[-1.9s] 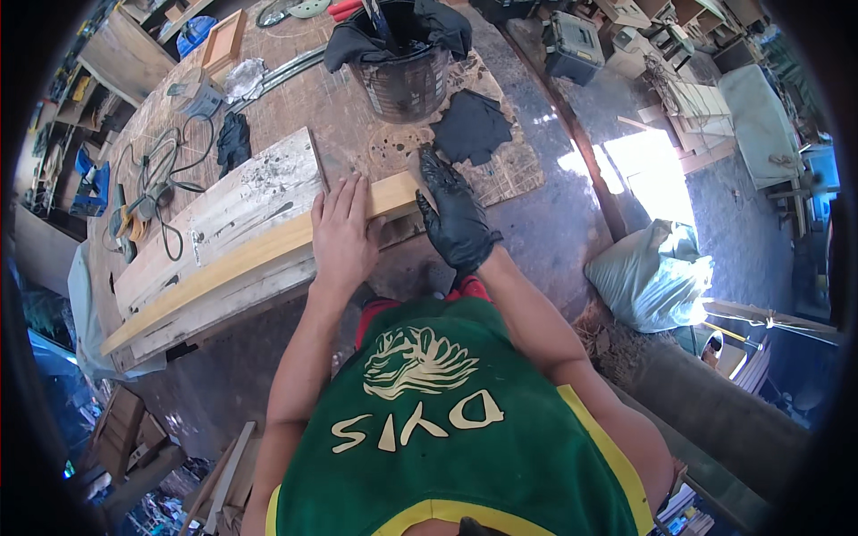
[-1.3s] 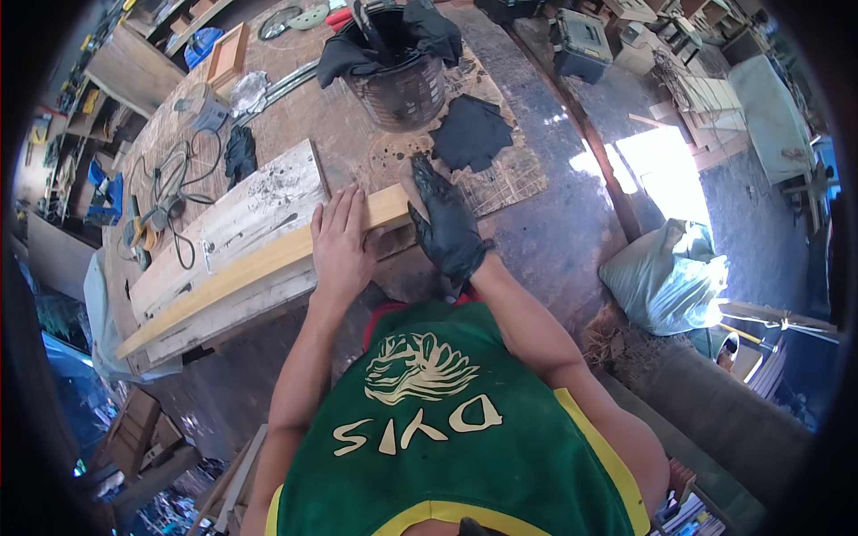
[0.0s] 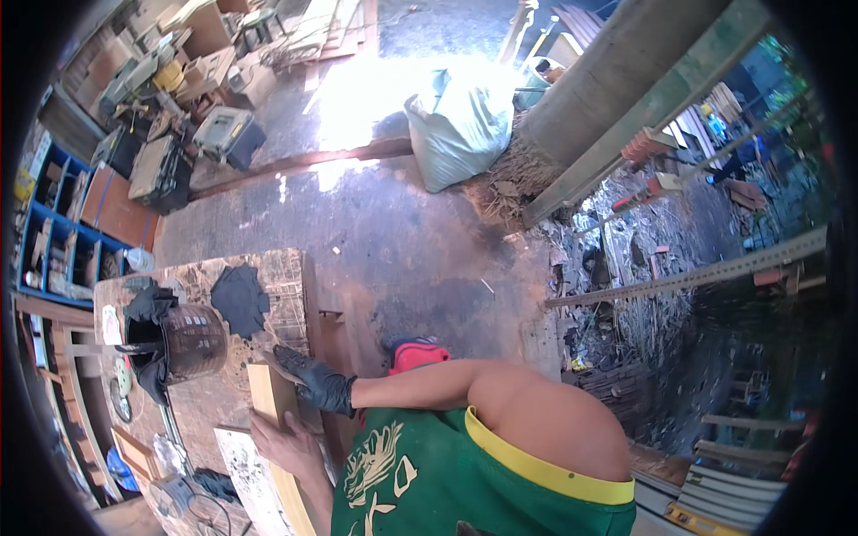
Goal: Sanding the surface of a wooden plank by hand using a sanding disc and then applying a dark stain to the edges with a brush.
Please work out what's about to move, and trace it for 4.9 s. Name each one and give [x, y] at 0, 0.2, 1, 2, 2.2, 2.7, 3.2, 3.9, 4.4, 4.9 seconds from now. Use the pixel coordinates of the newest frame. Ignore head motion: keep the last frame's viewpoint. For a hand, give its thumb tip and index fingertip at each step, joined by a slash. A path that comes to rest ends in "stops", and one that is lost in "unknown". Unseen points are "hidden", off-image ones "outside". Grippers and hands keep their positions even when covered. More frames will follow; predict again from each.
long yellowish wooden plank: [292, 498] [286, 491] [308, 515] outside outside outside outside outside outside [316, 516]
round perforated sanding disc: [282, 368] [278, 368] [279, 364] [263, 360] [262, 361] [270, 360] [271, 362] [260, 382] [290, 376] [320, 338]
right hand: [294, 392]/[265, 357] [288, 385]/[263, 357] [295, 381]/[268, 349] [273, 360]/[243, 371] [276, 356]/[251, 374] [285, 358]/[256, 375] [283, 358]/[257, 374] [285, 378]/[240, 367] [309, 379]/[261, 367] [336, 350]/[308, 344]

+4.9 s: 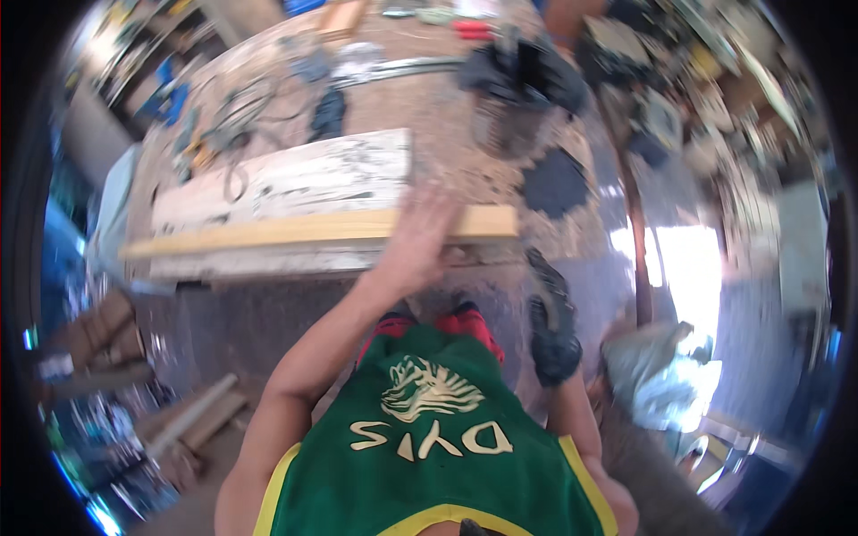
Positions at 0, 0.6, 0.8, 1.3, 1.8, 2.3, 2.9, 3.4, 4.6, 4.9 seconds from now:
long yellowish wooden plank: [306, 229] [306, 229] [306, 229] [306, 229] [271, 190] [288, 198] stops
round perforated sanding disc: [539, 292] [257, 331] [203, 385] [159, 356] [136, 282] [135, 252] stops
left hand: [457, 251]/[458, 201] [247, 349]/[252, 328] [202, 388]/[206, 380] [158, 354]/[157, 350] [137, 284]/[136, 281] [138, 256]/[130, 248] stops
right hand: [527, 309]/[530, 275] [262, 327]/[268, 317] [202, 341]/[200, 326] [150, 268]/[147, 254] [150, 254]/[135, 228] [156, 252]/[143, 226] stops

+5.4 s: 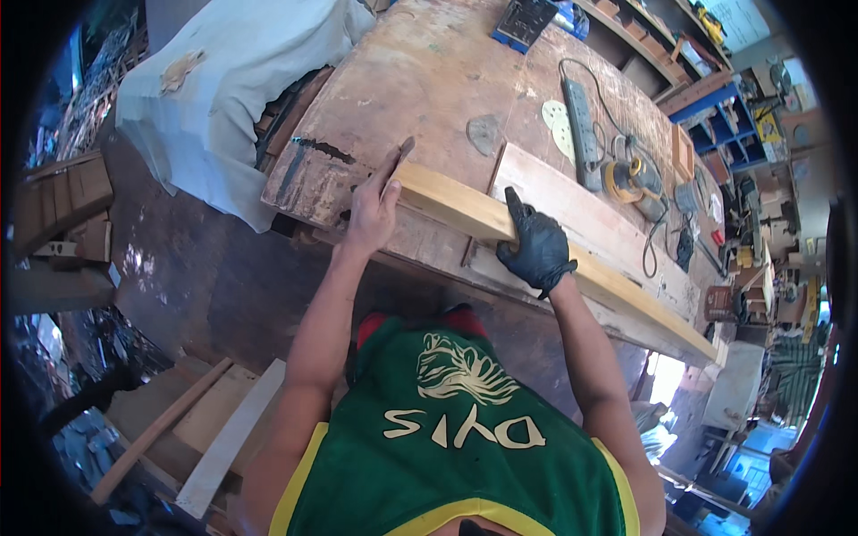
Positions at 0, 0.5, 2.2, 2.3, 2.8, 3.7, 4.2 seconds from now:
long yellowish wooden plank: [590, 271] [591, 268] [574, 284] [574, 283] [572, 285] [570, 292] [567, 292]
round perforated sanding disc: [395, 167] [386, 186] [348, 201] [352, 202] [376, 189] [375, 192] [322, 218]
left hand: [394, 183]/[394, 155] [386, 191]/[399, 158] [349, 210]/[354, 186] [354, 215]/[362, 188] [378, 192]/[369, 182] [388, 199]/[374, 209] [320, 225]/[311, 200]
right hand: [506, 244]/[515, 189] [503, 245]/[513, 192] [491, 270]/[499, 229] [490, 272]/[499, 230] [491, 274]/[495, 235] [492, 275]/[489, 245] [490, 276]/[489, 248]

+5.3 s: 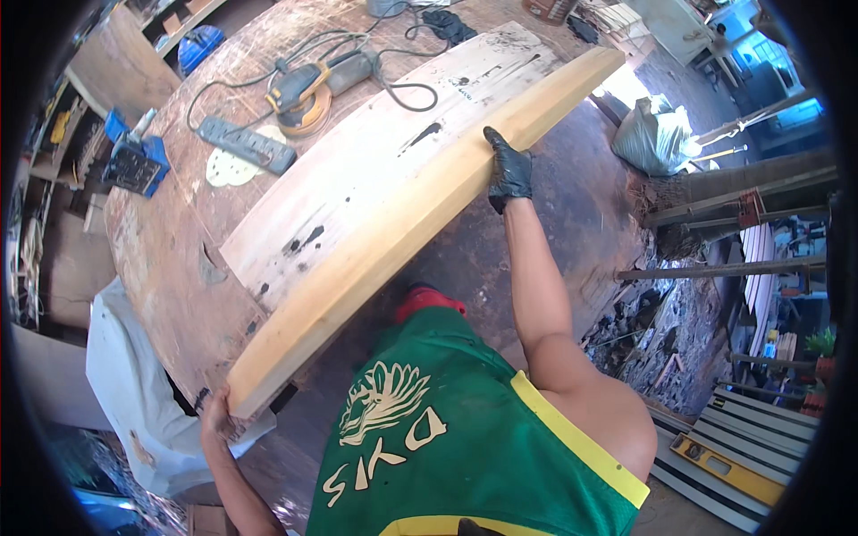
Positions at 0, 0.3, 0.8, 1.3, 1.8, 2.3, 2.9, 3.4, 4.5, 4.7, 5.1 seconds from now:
long yellowish wooden plank: [436, 194] [436, 189] [435, 167] [428, 191] [360, 259] [360, 262] [365, 258] [373, 247] [410, 201] [412, 207] [375, 243]
round perforated sanding disc: [223, 398] [209, 389] [198, 412] [227, 414] [252, 394] [243, 395] [284, 359] [300, 335] [282, 349] [278, 358] [256, 383]
left hand: [223, 381]/[240, 384] [211, 383]/[222, 384] [196, 418]/[197, 393] [219, 411]/[216, 389] [254, 394]/[232, 380] [251, 398]/[233, 386] [289, 365]/[263, 344] [314, 342]/[277, 316] [290, 368]/[270, 344] [294, 374]/[278, 356] [279, 388]/[249, 367]
right hand: [488, 132]/[507, 131] [494, 149]/[500, 139] [505, 125]/[483, 113] [528, 150]/[525, 142] [414, 180]/[411, 152] [388, 192]/[376, 171] [384, 200]/[374, 175] [386, 203]/[377, 176] [399, 171]/[393, 144] [409, 181]/[407, 155] [373, 186]/[390, 162]

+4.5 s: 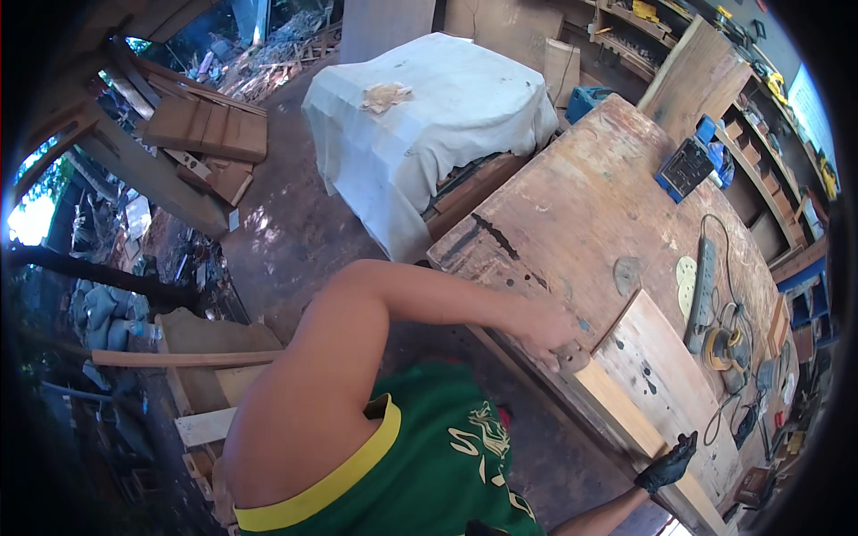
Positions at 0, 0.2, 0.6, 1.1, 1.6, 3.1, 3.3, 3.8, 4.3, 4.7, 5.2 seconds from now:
long yellowish wooden plank: [657, 449] [647, 447] [634, 429] [630, 424] [632, 423] [633, 424] [632, 421] [638, 425] [640, 428] [648, 429] [654, 439]
round perforated sanding disc: [570, 359] [562, 355] [549, 335] [560, 340] [569, 344] [542, 338] [559, 345] [585, 368] [610, 394] [602, 391] [603, 390]
left hand: [552, 368]/[570, 342] [552, 375]/[559, 352] [544, 362]/[555, 321] [557, 371]/[573, 332] [557, 375]/[588, 331] [514, 335]/[566, 324] [544, 365]/[578, 336] [577, 381]/[596, 355] [606, 408]/[616, 378] [600, 395]/[612, 370] [599, 393]/[615, 361]
right hand: [681, 441]/[696, 432] [667, 444]/[683, 438] [680, 429]/[686, 432] [680, 428]/[684, 430] [677, 427]/[684, 429] [675, 429]/[673, 436] [676, 428]/[673, 435] [678, 428]/[672, 435] [678, 425]/[693, 428] [682, 426]/[693, 427] [690, 437]/[703, 434]

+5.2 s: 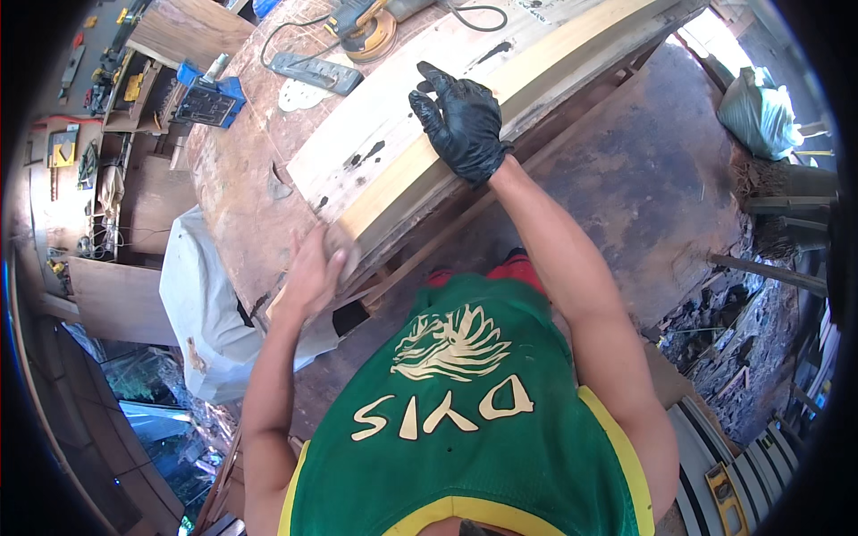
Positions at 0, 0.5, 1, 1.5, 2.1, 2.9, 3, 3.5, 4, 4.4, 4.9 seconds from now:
long yellowish wooden plank: [424, 153] [440, 139] [440, 139] [440, 139] [440, 139] [440, 139] [493, 82] [493, 86] [489, 114] [460, 139] [453, 139]
round perforated sanding disc: [332, 252] [421, 162] [419, 164] [316, 274] [532, 67] [532, 64] [529, 64] [529, 64] [536, 66] [518, 83] [454, 145]
left hand: [346, 248]/[327, 220] [420, 174]/[400, 148] [431, 171]/[412, 149] [328, 273]/[315, 243] [542, 71]/[509, 63] [524, 89]/[484, 72] [498, 111]/[459, 88] [447, 168]/[406, 116] [337, 299]/[295, 271] [329, 295]/[291, 272] [326, 300]/[292, 271]
right hand: [414, 99]/[424, 67] [568, 91]/[551, 59] [598, 321]/[604, 317] [559, 339]/[569, 348] [584, 324]/[592, 332] [616, 294]/[624, 303] [612, 302]/[621, 311] [588, 170]/[618, 131] [531, 97]/[504, 51] [516, 106]/[494, 73] [430, 187]/[418, 151]

